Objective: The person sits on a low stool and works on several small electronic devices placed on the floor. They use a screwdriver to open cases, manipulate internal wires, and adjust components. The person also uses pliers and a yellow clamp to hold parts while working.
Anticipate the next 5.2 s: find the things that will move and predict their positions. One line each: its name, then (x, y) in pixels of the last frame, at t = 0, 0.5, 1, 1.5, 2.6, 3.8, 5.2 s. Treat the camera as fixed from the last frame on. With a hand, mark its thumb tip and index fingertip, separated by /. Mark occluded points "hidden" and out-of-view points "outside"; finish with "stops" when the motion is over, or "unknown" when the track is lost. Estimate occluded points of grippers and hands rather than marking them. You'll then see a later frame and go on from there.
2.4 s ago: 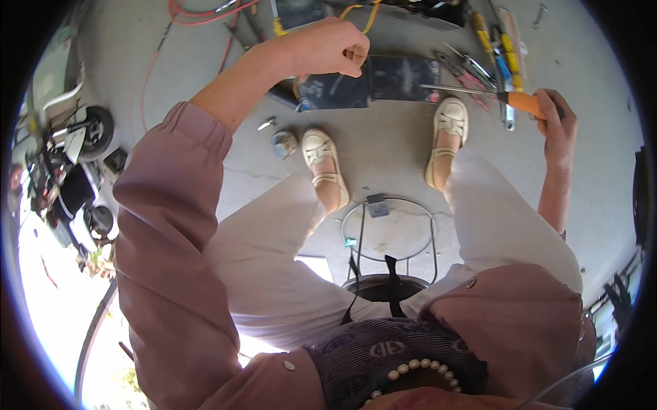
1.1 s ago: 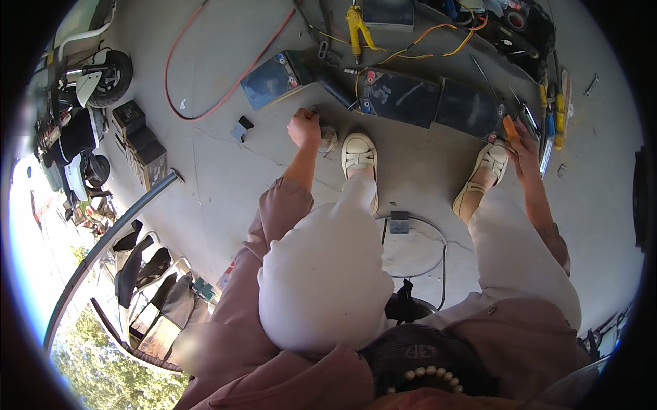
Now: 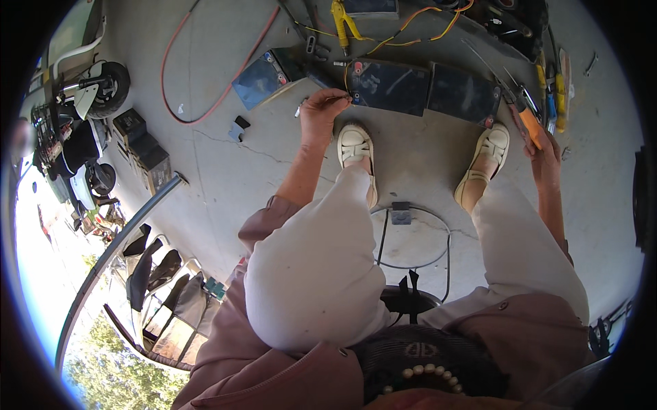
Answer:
orange-handled screwdriver: (519, 107) (449, 88) (444, 89) (462, 88) (373, 101) (353, 110) (363, 94)
left hand: (345, 101)/(343, 92) (354, 101)/(349, 94) (355, 102)/(352, 95) (358, 100)/(355, 92) (368, 98)/(362, 90) stops
right hand: (540, 131)/(530, 120) (469, 114)/(473, 92) (460, 119)/(466, 97) (487, 115)/(489, 95) (411, 111)/(393, 89) (389, 122)/(365, 111) (392, 106)/(371, 72)

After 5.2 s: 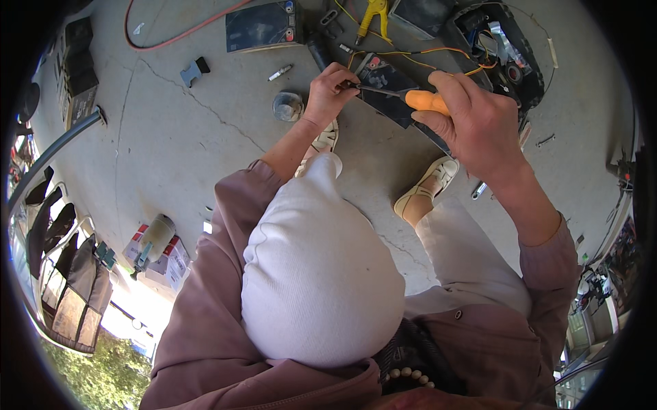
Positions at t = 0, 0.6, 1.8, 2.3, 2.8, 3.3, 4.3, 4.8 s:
orange-handled screwdriver: (409, 96) (412, 96) (409, 95) (409, 97) (415, 95) (434, 99) (498, 175) (482, 170)
yellow air blow gun: (377, 10) (377, 10) (377, 10) (377, 10) (377, 10) (377, 10) (374, 9) outside
left hand: (355, 92)/(357, 82) (355, 92)/(356, 82) (356, 93)/(355, 82) (355, 93)/(355, 82) (355, 93)/(355, 82) (354, 93)/(354, 83) (379, 29)/(367, 28) outside/(356, 1)
right hand: (425, 118)/(434, 85) (429, 119)/(436, 86) (426, 118)/(438, 86) (430, 117)/(436, 81) (435, 113)/(439, 81) (467, 99)/(472, 94) (516, 184)/(504, 183) (496, 182)/(487, 180)

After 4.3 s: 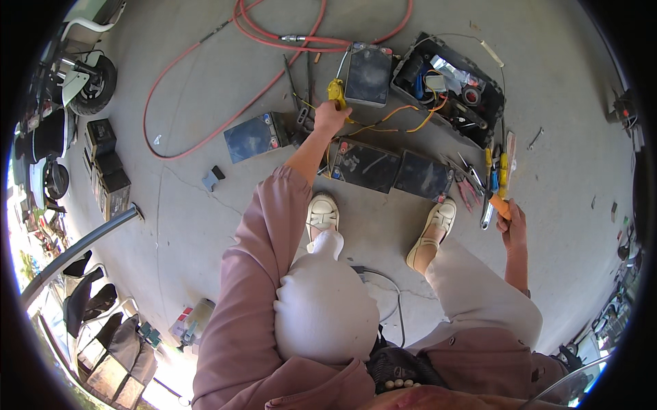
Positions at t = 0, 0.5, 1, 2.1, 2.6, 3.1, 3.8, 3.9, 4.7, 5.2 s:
orange-handled screwdriver: (493, 198) (482, 199) (477, 191) (465, 192) stops
yellow air blow gun: (337, 93) (299, 83) (358, 122) (328, 98) (383, 113) stops
black cylindrical spool: hidden hidden hidden (410, 66) (410, 66) (419, 63) (434, 59) (444, 69) (484, 97) (484, 97)
silver module with yellow and orange wires: (435, 84) (435, 84) (435, 84) (435, 84) (435, 84) (435, 84) (435, 84) (435, 84) (452, 79) (479, 123)
small blue-handled screwdriver: hidden hidden hidden hidden hidden hidden hidden hidden (446, 93) (473, 78)
left hand: (348, 108)/(339, 111) (302, 104)/(310, 101) (344, 152)/(358, 147) (315, 108)/(320, 108) (351, 77)/(348, 71) (404, 67)/(411, 65) (425, 47)/(429, 41) (435, 56)/(438, 51) (430, 82)/(440, 66) (457, 67)/(476, 60)
right hand: (512, 198)/(501, 203) (498, 204)/(489, 206) (486, 204)/(484, 199) (469, 209)/(475, 199) (467, 207)/(475, 198) (464, 208)/(473, 198) (465, 205)/(472, 201) stops

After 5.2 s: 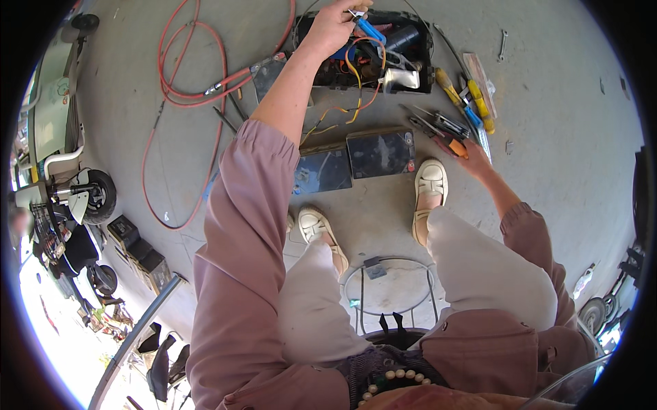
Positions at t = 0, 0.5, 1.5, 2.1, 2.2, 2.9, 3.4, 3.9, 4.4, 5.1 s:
orange-handled screwdriver: (451, 142) (452, 142) (460, 138) (477, 168) (470, 176) (459, 191) (456, 186) (455, 186) (451, 186) (462, 194)
small blue-handled screwdriver: (368, 28) (309, 50) stops
left hand: (354, 24)/(368, 5) (332, 37)/(342, 26) (333, 69)/(331, 67) (385, 165)/(385, 158) (382, 163)/(383, 156) (407, 167)/(409, 163) (407, 164)/(408, 162) (408, 163)/(408, 160) (394, 144)/(401, 135) (416, 154)/(417, 159)
right hand: (455, 156)/(463, 148) (455, 156)/(462, 148) (465, 153)/(468, 141) (492, 184)/(503, 172) (485, 188)/(496, 179) (469, 205)/(483, 197) (469, 198)/(483, 193) (468, 195)/(482, 193) (464, 194)/(474, 190) (483, 193)/(496, 184)

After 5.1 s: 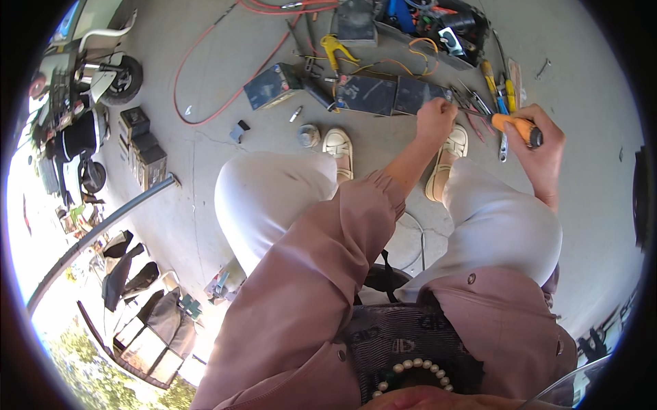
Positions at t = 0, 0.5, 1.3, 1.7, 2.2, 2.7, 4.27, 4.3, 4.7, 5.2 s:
orange-handled screwdriver: (494, 120) (384, 68) (448, 76) (513, 115) (514, 121) (518, 116) (513, 107) (516, 106) (510, 112) (430, 60)
left hand: (454, 108)/(453, 113) (455, 228)/(450, 212) (350, 103)/(353, 96) (432, 111)/(439, 106) (446, 125)/(447, 122) (448, 127)/(447, 122) (447, 119)/(443, 112) (444, 113)/(440, 108) (296, 73)/(295, 70) (284, 95)/(280, 91)
right hand: (510, 124)/(519, 119) (458, 105)/(447, 59) (491, 88)/(494, 63) (534, 117)/(538, 112) (536, 121)/(539, 117) (542, 117)/(544, 115) (537, 109)/(541, 109) (538, 109)/(542, 108) (534, 112)/(536, 109) (456, 43)/(458, 36)

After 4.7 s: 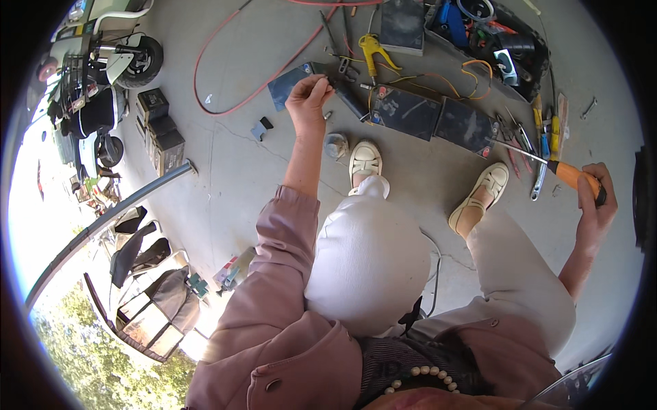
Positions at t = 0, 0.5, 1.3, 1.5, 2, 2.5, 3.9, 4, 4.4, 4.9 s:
orange-handled screwdriver: (555, 167) (485, 98) (446, 75) (441, 75) (387, 76) (394, 76) (395, 83) (391, 85) (329, 70) (278, 80)
left hand: (323, 82)/(322, 78) (307, 100)/(304, 95) (311, 94)/(310, 91) (312, 93)/(310, 92) (314, 95)/(308, 89) (313, 94)/(309, 92) (314, 95)/(309, 90) (314, 96)/(308, 89) (314, 108)/(307, 107) (348, 105)/(355, 105)
right hand: (580, 174)/(582, 170) (521, 88)/(523, 75) (479, 62)/(484, 51) (473, 61)/(475, 50) (416, 64)/(416, 49) (423, 62)/(423, 49) (420, 71)/(422, 58) (416, 71)/(418, 58) (352, 59)/(346, 42) (289, 70)/(275, 57)

